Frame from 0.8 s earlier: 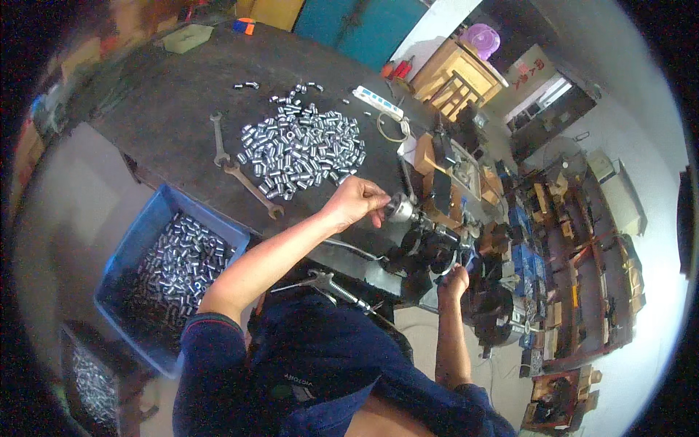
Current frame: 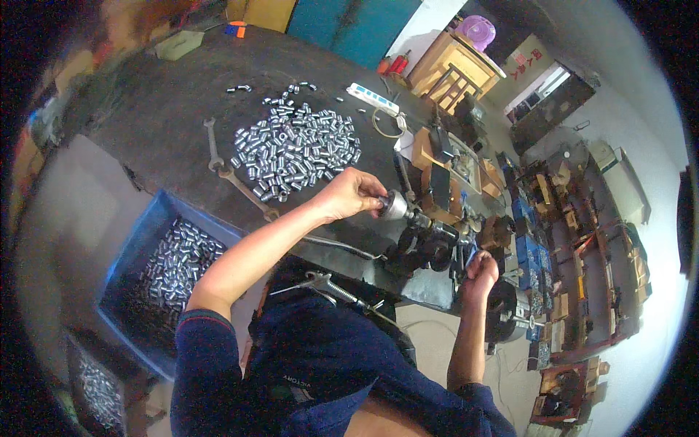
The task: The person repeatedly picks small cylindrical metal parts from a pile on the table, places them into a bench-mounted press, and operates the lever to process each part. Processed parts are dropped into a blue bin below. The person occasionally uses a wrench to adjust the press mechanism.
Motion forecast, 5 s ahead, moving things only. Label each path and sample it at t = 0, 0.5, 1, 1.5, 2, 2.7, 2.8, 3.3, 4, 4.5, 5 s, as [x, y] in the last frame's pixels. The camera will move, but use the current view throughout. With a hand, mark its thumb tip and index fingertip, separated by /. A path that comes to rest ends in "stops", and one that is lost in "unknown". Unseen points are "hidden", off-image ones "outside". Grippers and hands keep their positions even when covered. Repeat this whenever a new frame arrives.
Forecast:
metal press lever handle: [471, 256] [465, 230] [461, 257] [456, 252] [471, 261] [473, 246] [471, 261] [456, 252] [457, 253] [461, 260] [465, 261]
small cylindrical metal part: [383, 202] [379, 202] [383, 202] [380, 200] [375, 202] [200, 235] hidden hidden hidden hidden hidden
small cylindrical metal part: hidden hidden hidden hidden hidden hidden hidden [334, 176] [380, 202] stops
left hand: [380, 206]/[384, 199] [382, 190]/[367, 202] [385, 194]/[372, 202] [383, 191]/[369, 202] [377, 189]/[360, 202] [208, 230]/[202, 239] [194, 252]/[188, 249] [333, 188]/[330, 182] [377, 199]/[378, 196] [378, 202]/[379, 200] [379, 198]/[376, 206]
right hand: [486, 255]/[481, 260] [478, 216]/[472, 219] [465, 264]/[459, 269] [453, 256]/[450, 257] [495, 251]/[488, 254] [491, 240]/[488, 237] [492, 261]/[486, 261] [454, 255]/[449, 256] [459, 261]/[453, 265] [470, 268]/[463, 271] [481, 263]/[474, 267]

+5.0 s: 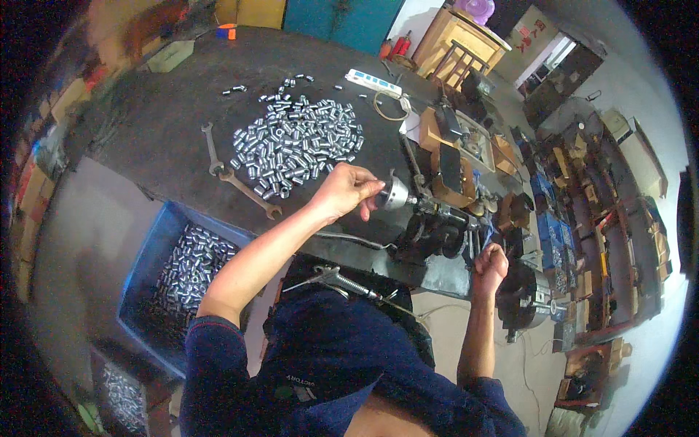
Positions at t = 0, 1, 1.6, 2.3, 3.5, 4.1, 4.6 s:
metal press lever handle: [479, 246] [489, 225] [469, 233] [471, 240] [473, 216] [474, 242] [470, 248]
small cylindrical metal part: [382, 190] [382, 193] [380, 190] [379, 186] [218, 232] hidden hidden
small cylindrical metal part: hidden hidden hidden hidden hidden [347, 167] [366, 181]
left hand: [381, 186]/[380, 195] [381, 185]/[382, 194] [381, 180]/[366, 195] [381, 178]/[364, 194] [220, 224]/[215, 236] [349, 172]/[347, 168] [370, 186]/[362, 178]
right hand: [496, 248]/[490, 252] [506, 214]/[500, 220] [466, 234]/[460, 236] [477, 248]/[470, 253] [488, 204]/[483, 205] [481, 253]/[472, 258] [478, 253]/[473, 252]

